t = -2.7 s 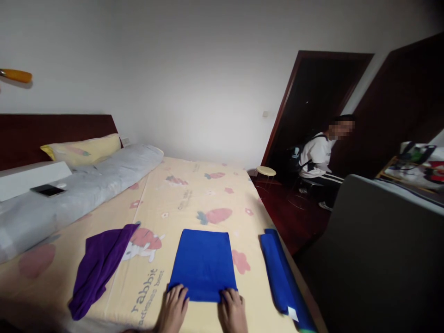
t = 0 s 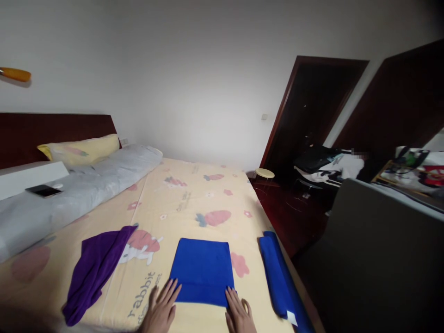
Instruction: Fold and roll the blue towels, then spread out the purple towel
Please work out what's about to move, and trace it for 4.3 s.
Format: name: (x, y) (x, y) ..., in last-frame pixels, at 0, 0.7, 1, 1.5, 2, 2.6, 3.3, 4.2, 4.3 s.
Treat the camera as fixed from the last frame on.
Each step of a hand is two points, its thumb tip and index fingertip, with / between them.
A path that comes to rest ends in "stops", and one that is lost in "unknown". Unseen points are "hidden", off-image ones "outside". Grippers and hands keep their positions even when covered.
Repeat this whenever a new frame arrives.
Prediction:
small blue towel: (203, 271) (201, 275) (201, 274) (200, 272) (201, 273) (200, 278) (200, 276) (199, 278) (197, 287)
left hand: (171, 302)/(183, 284) (162, 293)/(170, 287) (162, 287)/(167, 278) (182, 302)/(191, 283) (164, 295)/(178, 277) (165, 283)/(169, 278) (174, 296)/(181, 274) (167, 289)/(177, 278) (167, 285)/(172, 279)
right hand: (227, 308)/(222, 289) (234, 298)/(231, 295) (233, 294)/(231, 290) (213, 306)/(210, 287) (231, 302)/(222, 283) (233, 288)/(231, 278) (219, 298)/(219, 279) (229, 291)/(222, 280) (229, 289)/(223, 280)

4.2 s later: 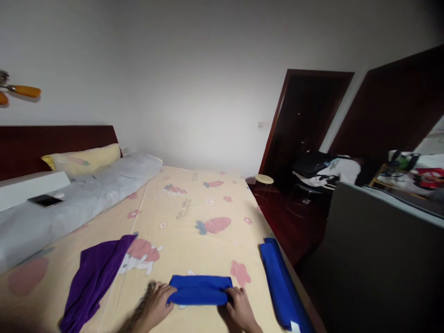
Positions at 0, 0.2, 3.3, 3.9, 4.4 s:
small blue towel: (200, 290) (198, 299) (285, 275) (289, 282) (289, 281)
right hand: (231, 304)/(223, 291) (231, 301)/(225, 291) (297, 309)/(290, 292) (301, 311)/(299, 306) (282, 311)/(298, 295)

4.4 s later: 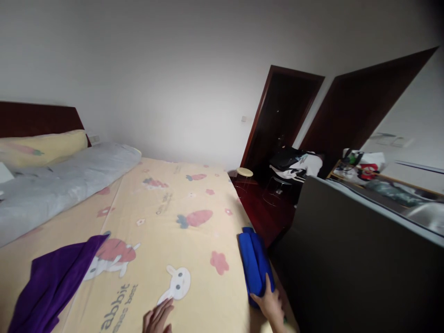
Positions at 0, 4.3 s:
purple towel: (54, 281) (132, 274)
left hand: (160, 326)/(174, 307) (147, 272)/(145, 266)

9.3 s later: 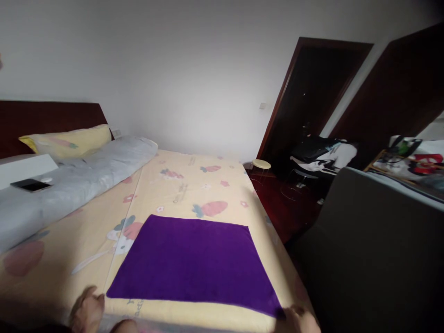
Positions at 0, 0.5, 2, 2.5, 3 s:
purple towel: (195, 261) (196, 262) (197, 245) (198, 243) (196, 241)
left hand: (104, 288)/(99, 281) (187, 276)/(189, 261) (186, 248)/(191, 236) unknown
right hand: (286, 300)/(291, 301) (204, 279)/(205, 263) (195, 258)/(194, 245) (238, 237)/(242, 230) (212, 233)/(212, 223)

